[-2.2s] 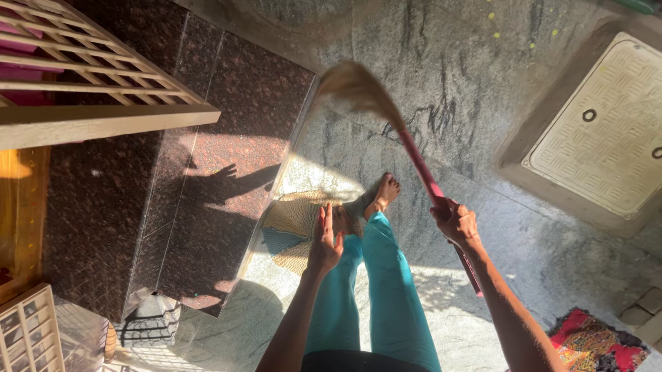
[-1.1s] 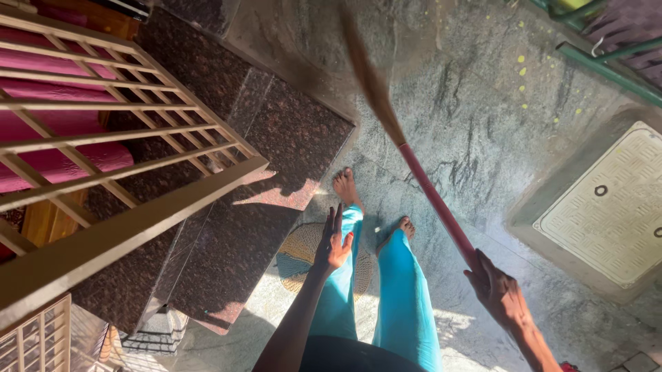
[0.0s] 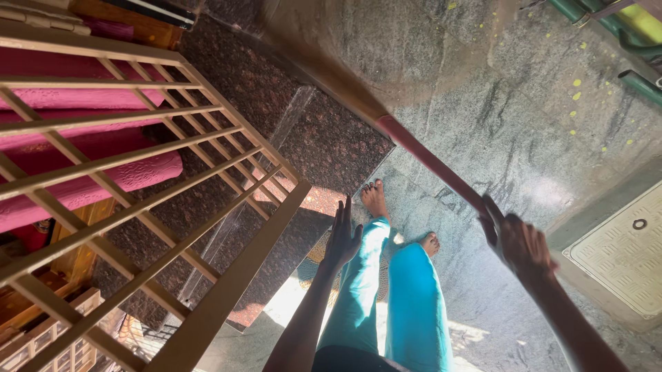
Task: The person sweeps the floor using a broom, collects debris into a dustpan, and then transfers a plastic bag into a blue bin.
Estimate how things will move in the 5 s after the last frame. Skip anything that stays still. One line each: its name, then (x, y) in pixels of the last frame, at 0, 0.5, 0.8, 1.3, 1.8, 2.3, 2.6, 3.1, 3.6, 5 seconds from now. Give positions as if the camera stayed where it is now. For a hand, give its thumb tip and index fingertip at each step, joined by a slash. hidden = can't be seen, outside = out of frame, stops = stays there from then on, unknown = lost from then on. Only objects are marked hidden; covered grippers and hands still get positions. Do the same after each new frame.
grass broom with pink handle: (391, 126) (365, 136) (374, 104) (367, 100) (373, 92) (357, 56) (328, 20) (340, 5) (385, 1) (492, 130)
left hand: (362, 225)/(347, 195) (351, 221)/(339, 191) (354, 221)/(342, 190) (350, 215)/(337, 183) (349, 221)/(336, 190) (345, 224)/(332, 195) (349, 222)/(331, 195) (362, 210)/(338, 187) (363, 215)/(339, 194) (364, 257)/(334, 221)
right hand: (483, 220)/(485, 196) (442, 227)/(447, 205) (414, 223)/(425, 204) (401, 230)/(398, 219) (377, 216)/(376, 217) (341, 149)/(341, 154) (341, 132)/(344, 131) (356, 102)/(362, 95) (401, 117)/(406, 114) (399, 228)/(383, 210)

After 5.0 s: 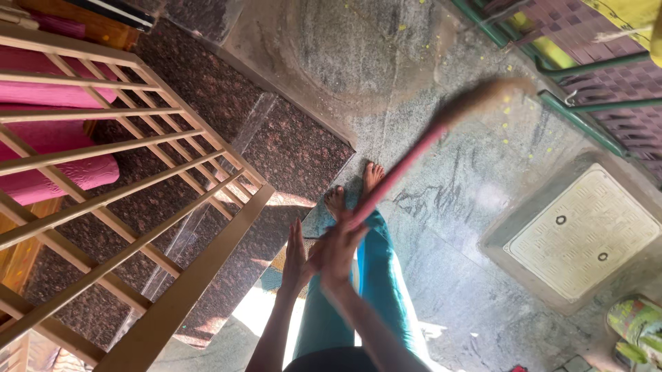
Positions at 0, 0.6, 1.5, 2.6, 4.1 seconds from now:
grass broom with pink handle: (432, 132) (372, 128) (311, 103) (484, 163) (438, 146)
left hand: (326, 255)/(297, 222) (320, 245)/(305, 217) (317, 241)/(300, 213) (331, 236)/(318, 207) (340, 249)/(328, 215)
right hand: (357, 222)/(343, 207) (362, 208)/(370, 205) (335, 187)/(340, 180) (438, 217)/(434, 221) (372, 220)/(370, 224)

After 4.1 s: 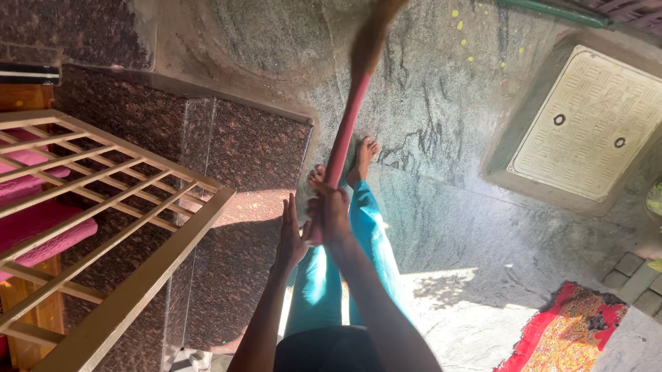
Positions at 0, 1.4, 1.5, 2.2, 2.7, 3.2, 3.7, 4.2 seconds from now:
grass broom with pink handle: (359, 86) (313, 126) (351, 143) (357, 152) (346, 155) (310, 206) (305, 197) (331, 131)
left hand: (313, 225)/(288, 195) (317, 231)/(292, 211) (318, 237)/(294, 217) (356, 271)/(327, 260) (356, 281)/(326, 273) (352, 271)/(319, 259) (342, 277)/(313, 268) (342, 278)/(312, 271)
right hand: (318, 185)/(321, 191) (334, 223)/(339, 220) (357, 227)/(358, 229) (377, 275)/(384, 265) (358, 252)/(367, 242) (432, 330)/(426, 298) (398, 336)/(392, 310) (376, 251)/(387, 239)

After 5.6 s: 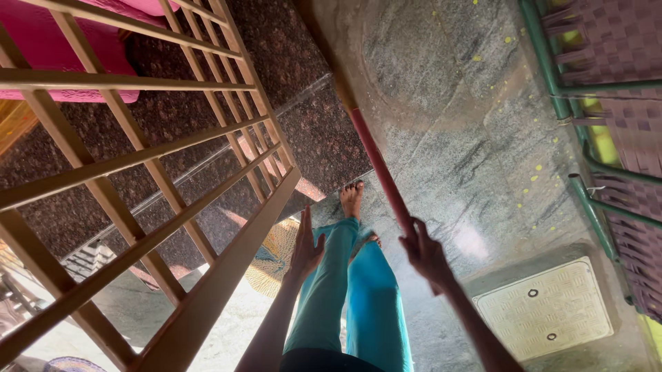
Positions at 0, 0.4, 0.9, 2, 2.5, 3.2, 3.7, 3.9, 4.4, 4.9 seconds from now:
grass broom with pink handle: (358, 118) (408, 98) (454, 72) (492, 154) (403, 181) (385, 269) (372, 299) (381, 313) (278, 317) (288, 332)
left hand: (324, 234)/(306, 204) (325, 237)/(304, 209) (356, 246)/(328, 224) (372, 267)/(365, 259) (362, 288)/(355, 277) (297, 342)/(294, 330) (309, 346)/(309, 338) (310, 346)/(308, 335) (314, 349)/(311, 336) (305, 366)/(301, 354)
right hand: (401, 233)/(411, 215) (378, 215)/(382, 213) (432, 173)/(434, 179) (479, 189)/(463, 195) (407, 257)/(404, 262) (380, 369)/outside (380, 327)/(372, 340) (367, 369)/outside outside outside

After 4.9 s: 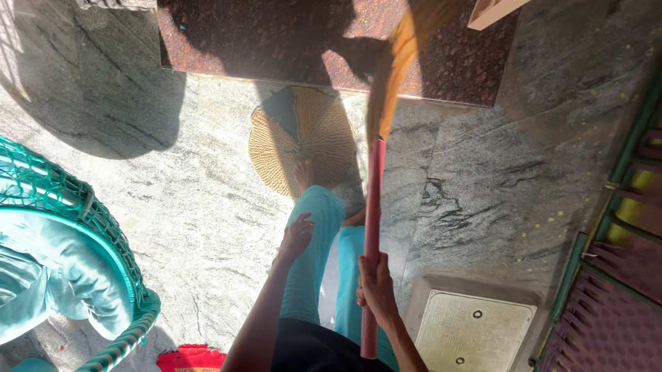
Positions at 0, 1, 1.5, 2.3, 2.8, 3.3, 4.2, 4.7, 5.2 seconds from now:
grass broom with pink handle: (376, 150) outside (393, 54) (375, 135) (296, 190) (259, 192) (367, 226) (419, 246) (396, 258)
left hand: (311, 224)/(310, 213) (255, 178)/(245, 156) (258, 198)/(251, 176) (247, 199)/(239, 177) (244, 212)/(235, 190) (244, 257)/(234, 236) (269, 249)/(262, 223) (256, 247)/(250, 221) (266, 245)/(259, 219)
right hand: (362, 257)/(366, 259) (242, 115)/(257, 109) (329, 156)/(321, 160) (322, 191)/(312, 196) (317, 305)/(330, 296) (286, 249)/(298, 228) (349, 298)/(355, 294) (336, 290)/(346, 289) (345, 261)/(341, 268)

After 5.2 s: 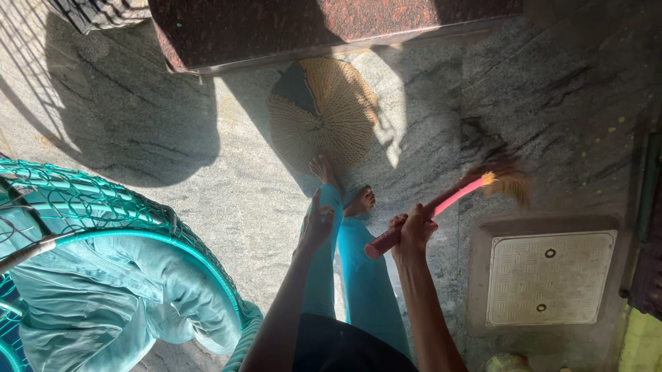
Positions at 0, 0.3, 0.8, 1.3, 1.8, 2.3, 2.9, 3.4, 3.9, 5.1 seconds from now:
grass broom with pink handle: (472, 184) (389, 149) (267, 163) (276, 208) (408, 131) (531, 179) (537, 195) (610, 56) (598, 145) (638, 104)
left hand: (330, 211)/(317, 187) (319, 211)/(304, 189) (268, 190)/(250, 171) (265, 189)/(246, 171) (311, 178)/(297, 155) (377, 182)/(372, 153) (409, 178)/(407, 150) (461, 146)/(466, 116) (491, 72)/(503, 41) (519, 82)/(523, 58)
right hand: (417, 202)/(414, 211) (365, 232)/(378, 227) (330, 233)/(335, 205) (332, 225)/(324, 200) (428, 213)/(442, 197) (467, 221)/(470, 226) (491, 210)/(485, 218) (524, 132)/(533, 132) (546, 148)/(537, 153) (563, 134)/(551, 139)

